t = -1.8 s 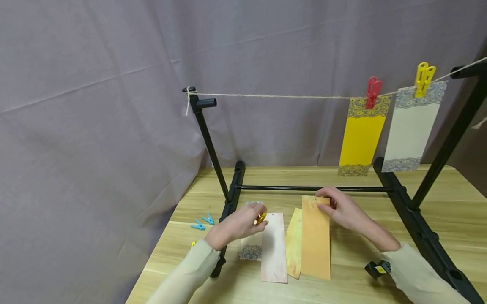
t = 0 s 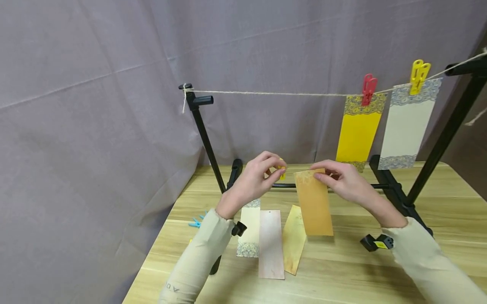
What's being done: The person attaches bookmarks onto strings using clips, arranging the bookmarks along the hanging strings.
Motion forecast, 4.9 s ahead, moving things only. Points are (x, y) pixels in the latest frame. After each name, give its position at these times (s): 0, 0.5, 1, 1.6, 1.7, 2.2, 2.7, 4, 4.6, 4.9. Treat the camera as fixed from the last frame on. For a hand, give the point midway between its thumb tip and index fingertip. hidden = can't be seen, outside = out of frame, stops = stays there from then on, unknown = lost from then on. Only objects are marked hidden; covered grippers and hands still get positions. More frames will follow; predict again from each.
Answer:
orange bookmark: (314, 203) (316, 191) (319, 182) (319, 172) (320, 170) (325, 160) (323, 151) (321, 145) stops
yellow clip: (282, 172) (292, 153) (305, 137) (309, 104) (312, 100) (318, 87) (324, 85) (325, 99) (326, 103) (327, 102)
left hand: (293, 170) (302, 152) (313, 134) (317, 101) (321, 95) (327, 81) (333, 77) (332, 92) (333, 94) (337, 94)
right hand: (319, 174) (322, 161) (327, 149) (331, 137) (332, 135) (340, 123) (340, 116) (343, 109) stops

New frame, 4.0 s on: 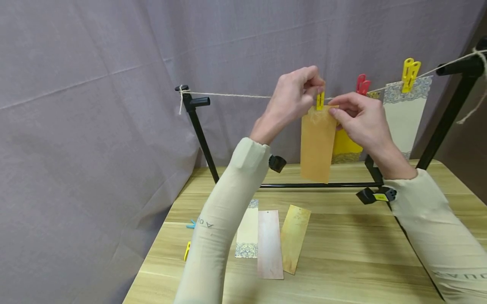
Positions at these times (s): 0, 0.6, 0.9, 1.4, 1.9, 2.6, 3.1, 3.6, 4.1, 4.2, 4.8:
left hand: (325, 91) (327, 94) (331, 93) (323, 91) (300, 93) (265, 125) (237, 153) (216, 172) (207, 196) (205, 202) (198, 229)
right hand: (337, 108) (338, 105) (339, 105) (342, 111) (350, 138) (321, 176) (312, 193) (310, 198) (308, 205) (308, 206) (306, 217)

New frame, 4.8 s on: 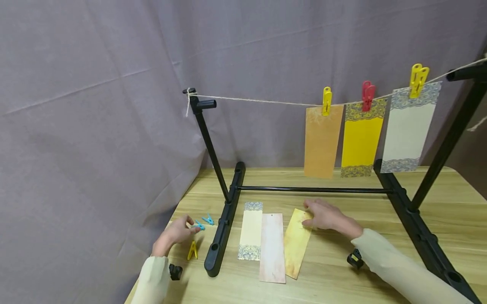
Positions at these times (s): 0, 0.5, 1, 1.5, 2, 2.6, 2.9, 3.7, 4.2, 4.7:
mottled pale yellow bookmark: (297, 242) (296, 243) (297, 243) (305, 232) (309, 227) (311, 227) (312, 227) (315, 223) (314, 211) (308, 204)
yellow clip: (193, 250) (193, 250) (194, 247) (194, 242) (197, 222) (201, 196) (204, 188) (215, 177) (224, 167) (235, 154)
left hand: (205, 226) (204, 245) (206, 248) (200, 247) (206, 223) (211, 196) (213, 189) (222, 184) (231, 172) (241, 160)
right hand: (310, 215) (313, 220) (315, 217) (318, 203) (323, 193) (327, 193) (331, 194) (329, 191) (330, 179) (326, 170)

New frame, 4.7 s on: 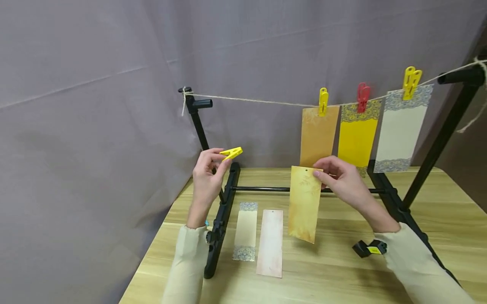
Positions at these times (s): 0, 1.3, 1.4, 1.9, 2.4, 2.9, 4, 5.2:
mottled pale yellow bookmark: (305, 204) (300, 186) (300, 184) (295, 179) (292, 175) (291, 170) (284, 156) (284, 147)
yellow clip: (232, 154) (249, 116) (251, 111) (259, 93) (266, 87) (279, 90) (281, 99) (284, 108)
left hand: (237, 160) (251, 124) (253, 119) (261, 95) (275, 83) (291, 85) (295, 92) (298, 102)
right hand: (321, 170) (314, 153) (314, 151) (309, 145) (305, 142) (305, 137) (301, 125) (301, 114)

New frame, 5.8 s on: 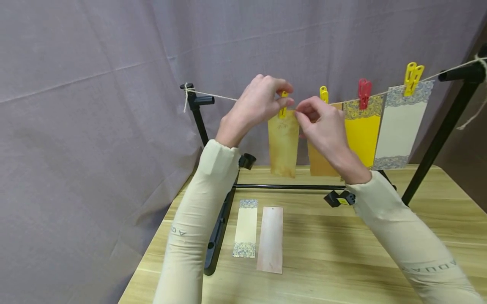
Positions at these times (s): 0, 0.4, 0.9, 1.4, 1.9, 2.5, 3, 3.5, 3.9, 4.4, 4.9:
left hand: (300, 98) (298, 93) (280, 106) (256, 134) (234, 154) (216, 172) (207, 186) (204, 198) (204, 210) (203, 222) (198, 223)
right hand: (304, 113) (311, 128) (309, 165) (301, 183) (290, 198) (287, 202) (282, 205) (281, 206) (280, 214) (282, 216) (282, 208)

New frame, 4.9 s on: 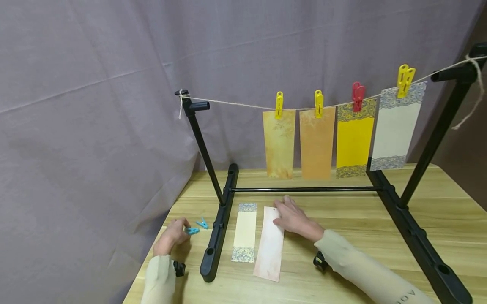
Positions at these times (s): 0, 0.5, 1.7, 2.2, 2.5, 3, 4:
pale pink bookmark: (270, 243) (276, 233) (264, 223) (260, 216) (261, 213) (259, 204) (257, 188)
blue clip: (193, 231) (195, 223) (200, 196) (207, 190) (212, 185) (213, 169) (224, 142)
left hand: (197, 231) (198, 223) (206, 195) (212, 187) (214, 182) (217, 171) (228, 139)
right hand: (282, 213) (281, 201) (275, 192) (270, 190) (271, 186) (269, 177) (268, 159)

